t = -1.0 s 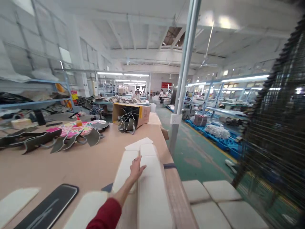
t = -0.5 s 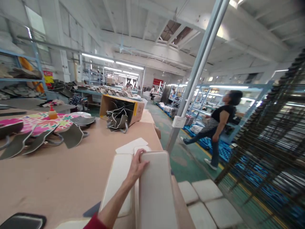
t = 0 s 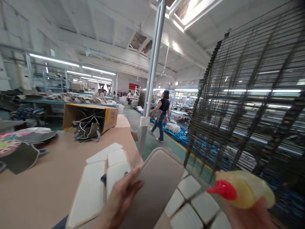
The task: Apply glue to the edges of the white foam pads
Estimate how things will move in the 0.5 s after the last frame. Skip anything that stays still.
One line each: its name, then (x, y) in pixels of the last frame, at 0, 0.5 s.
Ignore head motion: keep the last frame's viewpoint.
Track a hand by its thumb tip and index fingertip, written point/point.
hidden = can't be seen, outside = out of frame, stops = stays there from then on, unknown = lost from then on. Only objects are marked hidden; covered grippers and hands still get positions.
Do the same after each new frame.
white foam pad: (152, 194) outside
left hand: (143, 184)/(145, 170) outside

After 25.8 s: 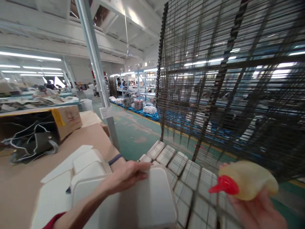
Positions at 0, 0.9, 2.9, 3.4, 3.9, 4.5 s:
yellow glue bottle with red nozzle: (245, 181) (263, 179) hidden hidden (253, 179) (241, 176)
white foam pad: (129, 204) outside (147, 219) (142, 213) (142, 209) (145, 209)
left hand: (147, 176)/(152, 174) outside (168, 181)/(173, 178) (160, 172)/(166, 170) (153, 164)/(158, 157) (150, 165)/(153, 156)
right hand: (260, 181)/(240, 172) (299, 182)/(239, 145) unknown

